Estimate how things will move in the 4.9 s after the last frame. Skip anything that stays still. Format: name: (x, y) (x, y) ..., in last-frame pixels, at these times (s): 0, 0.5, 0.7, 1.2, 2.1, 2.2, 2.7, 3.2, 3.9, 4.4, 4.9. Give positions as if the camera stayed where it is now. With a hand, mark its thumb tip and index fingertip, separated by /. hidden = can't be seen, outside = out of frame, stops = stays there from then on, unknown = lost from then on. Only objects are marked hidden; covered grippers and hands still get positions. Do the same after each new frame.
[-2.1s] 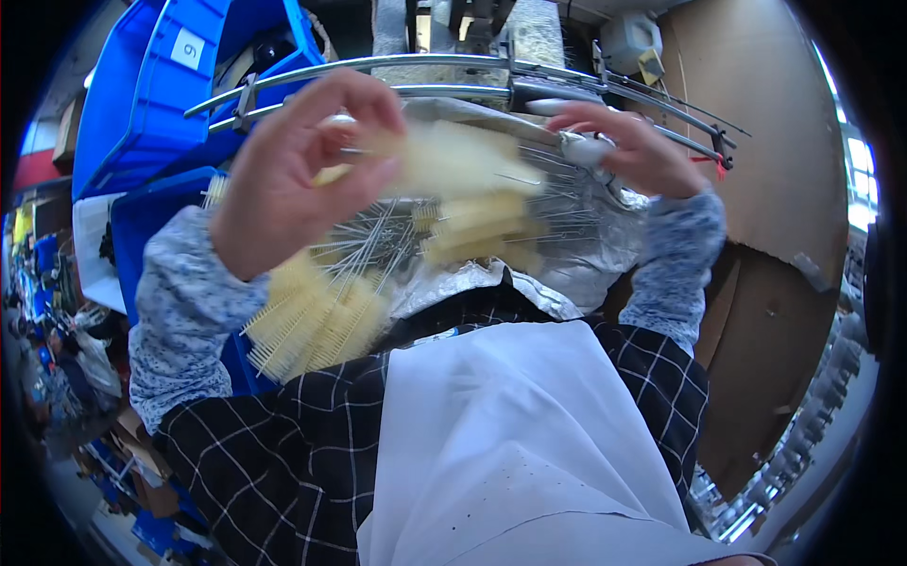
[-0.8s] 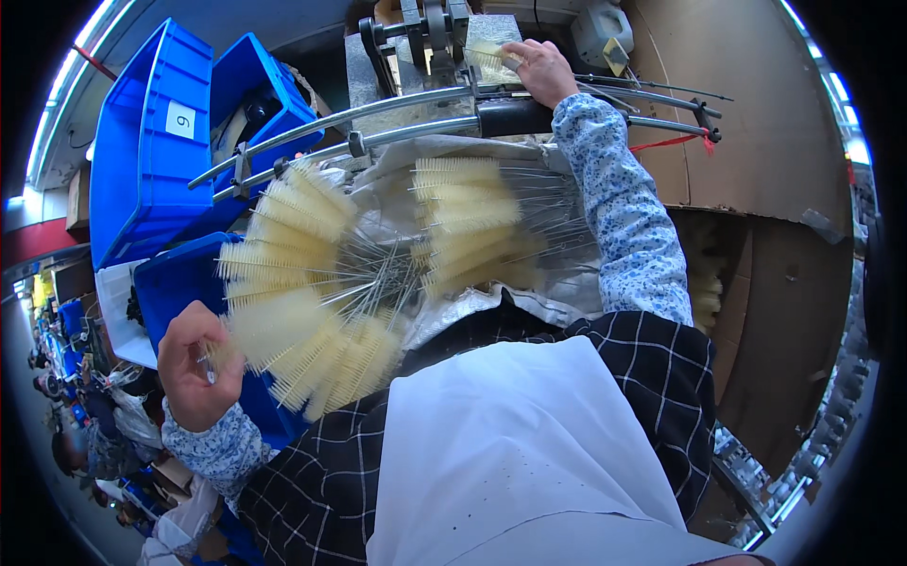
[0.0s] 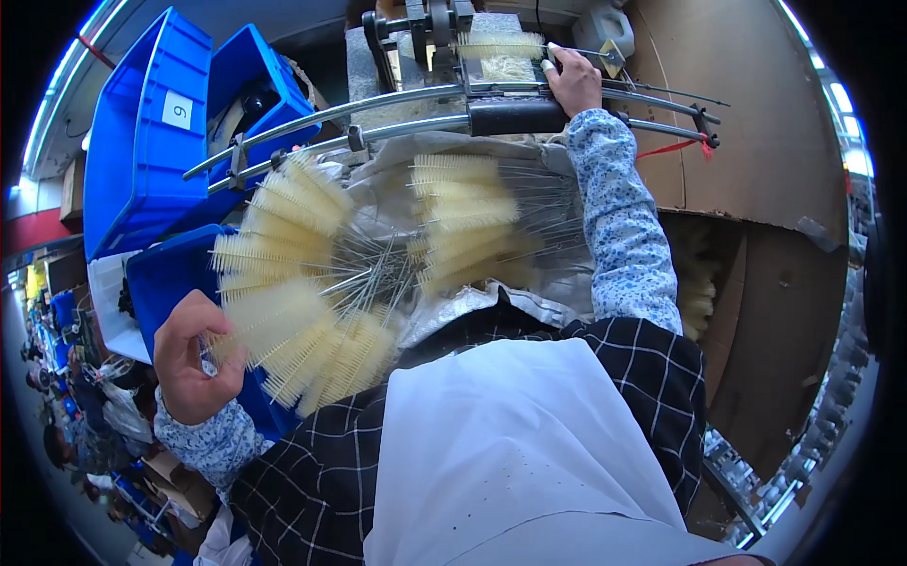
cream bottle brush with wire stem: (503, 45) (415, 50) (412, 51) (520, 46) hidden hidden hidden hidden hidden hidden hidden
cream bottle brush with wire stem: (274, 316) (271, 318) (275, 312) (251, 305) (510, 56) (505, 56) (501, 53) (494, 49) (491, 45) (409, 52) (517, 46)
cream bottle brush with wire stem: hidden hidden hidden hidden hidden hidden (283, 315) (275, 317) (269, 299) (267, 306) (264, 295)
sliding carriage with black grip: (517, 116) (418, 126) (414, 126) (527, 116) (527, 116) (527, 116) (527, 116) (527, 116) (507, 116) (407, 129) (531, 115)
left hand: (235, 355)/(220, 326) (233, 361)/(217, 328) (233, 355)/(218, 322) (192, 343)/(173, 305) (255, 312)/(250, 255) (253, 327)/(247, 274) (253, 342)/(253, 307) (244, 360)/(229, 335) (235, 351)/(216, 326) (233, 357)/(215, 328) (204, 339)/(188, 312)
right hand: (547, 63)/(552, 45) (465, 60)/(465, 56) (464, 62)/(464, 56) (569, 53)/(566, 46) (522, 75)/(508, 61) (527, 70)/(514, 56) (529, 64)/(517, 49) (527, 53)/(505, 41) (539, 63)/(540, 46) (457, 67)/(459, 53) (556, 59)/(556, 48)

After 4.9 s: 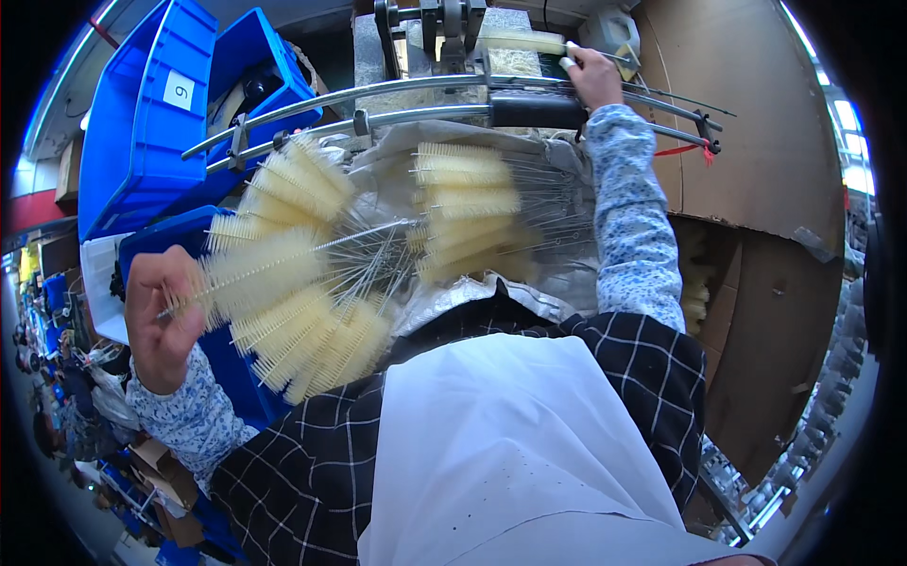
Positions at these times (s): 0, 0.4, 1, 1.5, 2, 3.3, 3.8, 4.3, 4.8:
cream bottle brush with wire stem: (526, 42) (556, 46) (477, 239) (477, 239) (477, 239) (477, 239) (477, 239) hidden hidden
cream bottle brush with wire stem: (261, 273) (273, 273) (443, 95) (513, 49) (512, 48) (416, 41) (518, 41) (522, 123) hidden
cream bottle brush with wire stem: hidden hidden hidden hidden (303, 331) (292, 298) (262, 293) (364, 252) (518, 55)
sliding carriage with black grip: (537, 112) (537, 112) (537, 112) (537, 112) (537, 112) (417, 112) (530, 107) stops
left hand: (196, 318)/(180, 289) (198, 311)/(188, 275) (331, 371)/(321, 287) (300, 392)/(314, 332) (295, 371)/(298, 339) (283, 346)/(273, 316) (208, 360)/(191, 341) (284, 293)/(276, 269) (313, 381)/(308, 314)
right hand: (564, 58)/(564, 46) (614, 69)/(606, 60) (504, 123)/(480, 93) (542, 63)/(533, 44) (539, 58)/(526, 44) (473, 54)/(471, 45) (561, 55)/(561, 45) (604, 139)/(583, 113) (548, 76)/(537, 56)

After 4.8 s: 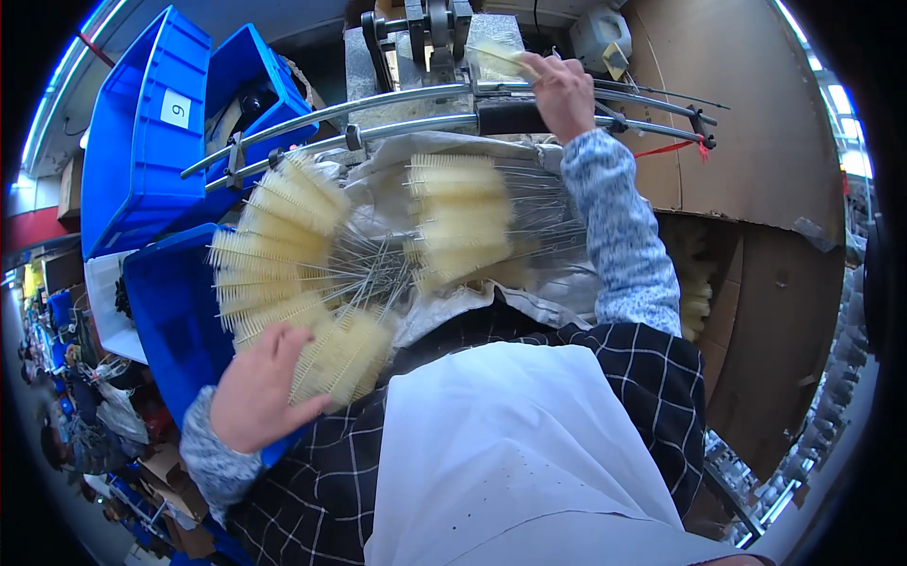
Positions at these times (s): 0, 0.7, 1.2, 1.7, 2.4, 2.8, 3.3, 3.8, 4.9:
cream bottle brush with wire stem: (503, 61) (489, 49) (502, 45) (424, 50) (499, 45) (535, 47) hidden hidden hidden
cream bottle brush with wire stem: hidden (302, 354) (270, 320) (273, 327) (277, 306) (335, 276) (400, 226) (493, 55) (492, 45)
cream bottle brush with wire stem: hidden hidden hidden hidden hidden hidden hidden (342, 345) (296, 319)
sliding carriage with black grip: (517, 117) (517, 117) (520, 116) (431, 125) (510, 114) (519, 116) (519, 116) (519, 116) (509, 116)
left hand: (317, 394)/(308, 331) (301, 390)/(299, 360) (238, 373)/(222, 343) (244, 376)/(227, 347) (235, 380)/(214, 359) (267, 347)/(255, 325) (379, 318)/(377, 241) (339, 385)/(346, 347) (266, 365)/(258, 335)
right hand: (534, 79)/(521, 60) (520, 57)/(504, 42) (547, 63)/(552, 44) (478, 61)/(478, 56) (543, 61)/(543, 49) (599, 70)/(591, 61) (440, 222)/(410, 187) (517, 63)/(507, 48) (540, 64)/(542, 44)

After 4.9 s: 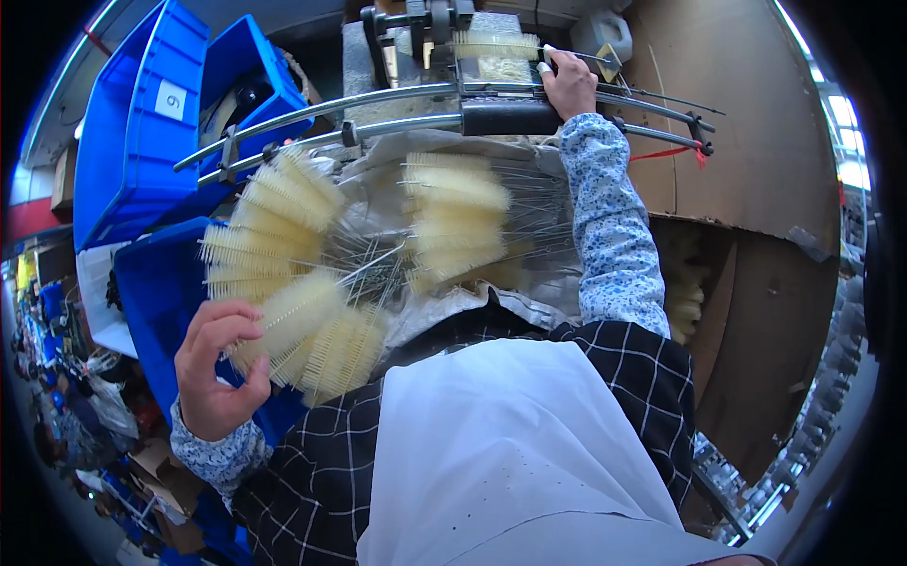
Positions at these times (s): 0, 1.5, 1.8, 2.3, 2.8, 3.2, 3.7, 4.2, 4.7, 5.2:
cream bottle brush with wire stem: (497, 45) (517, 47) (516, 48) (471, 197) hidden hidden hidden hidden hidden hidden
cream bottle brush with wire stem: (291, 316) (268, 307) (270, 304) (364, 312) (517, 59) (503, 53) (503, 46) (502, 46) (411, 48) (509, 47)
cream bottle brush with wire stem: hidden hidden hidden hidden hidden hidden (312, 315) (349, 301) (361, 310) (249, 342)
sliding carriage with black grip: (512, 117) (525, 118) (525, 118) (525, 118) (525, 118) (525, 118) (525, 118) (515, 117) (412, 124) (520, 118)
left hand: (258, 362)/(251, 332) (211, 365)/(184, 330) (213, 355)/(189, 321) (293, 346)/(272, 317) (333, 400)/(323, 334) (343, 397)/(349, 354) (271, 357)/(273, 334) (341, 347)/(344, 308) (343, 343)/(351, 325) (201, 395)/(189, 382)
right hand: (544, 67)/(547, 47) (578, 61)/(574, 46) (586, 65)/(578, 53) (577, 186)/(553, 147) (550, 70)/(532, 56) (533, 67)/(517, 47) (528, 55)/(521, 32) (544, 64)/(550, 49) (460, 63)/(465, 51) (555, 66)/(557, 51)

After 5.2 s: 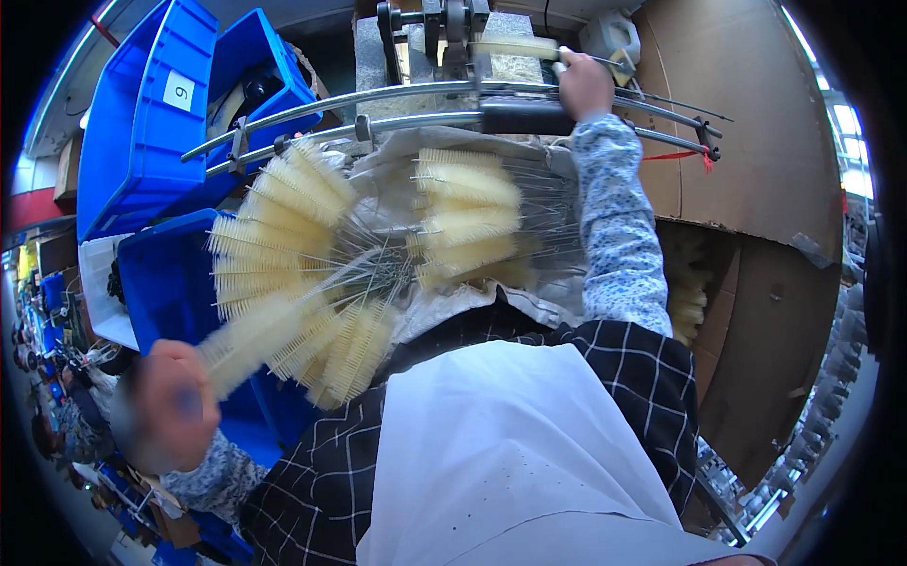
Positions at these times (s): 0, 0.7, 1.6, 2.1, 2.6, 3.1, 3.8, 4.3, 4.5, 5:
cream bottle brush with wire stem: (255, 335) (453, 226) (513, 56) (526, 47) (482, 45) (440, 46) (550, 49) hidden hidden hidden
cream bottle brush with wire stem: hidden hidden (346, 337) (311, 329) (256, 362) (271, 333) (370, 287) (470, 105) (517, 58) (502, 49)
sliding carriage with black grip: (527, 117) (535, 118) (535, 118) (535, 118) (493, 119) (446, 120) (531, 118) stops
left hand: (205, 388)/(194, 375) (382, 287)/(387, 263) (346, 384)/(354, 342) (303, 360)/(299, 326) (220, 404)/(187, 355) (222, 384)/(191, 335) (295, 331)/(275, 297) (384, 320)/(373, 260) (366, 383)/(359, 336) (336, 375)/(342, 338)
right hand: (562, 67)/(564, 52) (534, 216)/(498, 171) (545, 68)/(529, 50) (562, 67)/(571, 42) (532, 66)/(533, 48) (495, 64)/(495, 55) (605, 70)/(597, 61) (519, 124)/(499, 95) (541, 69)/(530, 53) (528, 63)/(515, 47)

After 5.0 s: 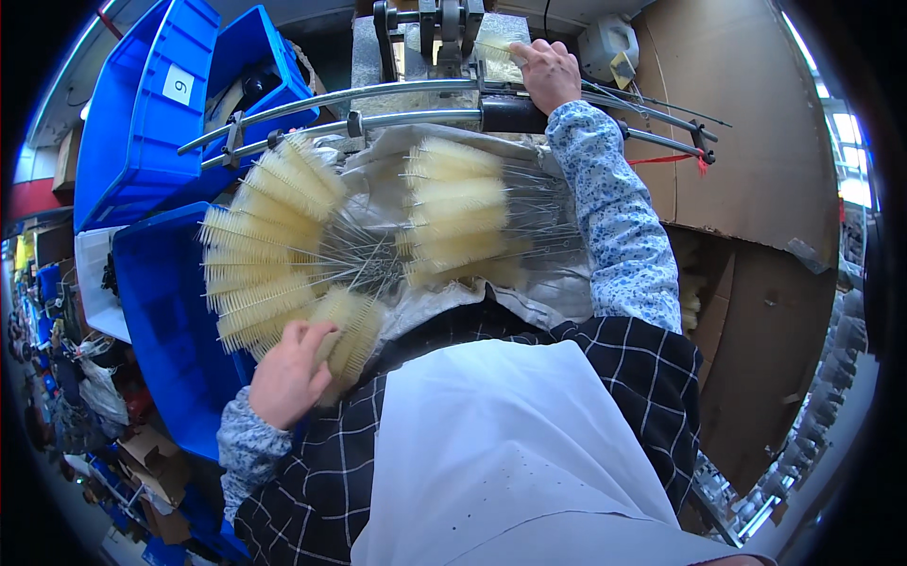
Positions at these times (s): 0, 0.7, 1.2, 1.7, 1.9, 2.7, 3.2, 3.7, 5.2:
cream bottle brush with wire stem: (499, 48) (499, 46) (504, 45) (413, 45) (430, 44) (519, 72) hidden hidden hidden
cream bottle brush with wire stem: (329, 323) (258, 284) (222, 278) (207, 278) (204, 275) (395, 191) (530, 66) (505, 50) (416, 44)
sliding carriage with black grip: (520, 115) (520, 115) (514, 113) (409, 119) (428, 117) (526, 117) (526, 117) (526, 117) (411, 115)
left hand: (323, 369)/(330, 332) (233, 344)/(231, 309) (183, 344)/(167, 306) (173, 353)/(151, 314) (165, 349)/(143, 312) (295, 227)/(316, 181) (481, 209)/(481, 126) unknown
right hand: (525, 62)/(512, 46) (517, 55)/(505, 39) (549, 67)/(553, 48) (466, 58)/(466, 48) (481, 60)/(481, 52) (597, 92)/(582, 76) (550, 80)/(534, 63) (519, 62)/(504, 47) (470, 59)/(470, 50)

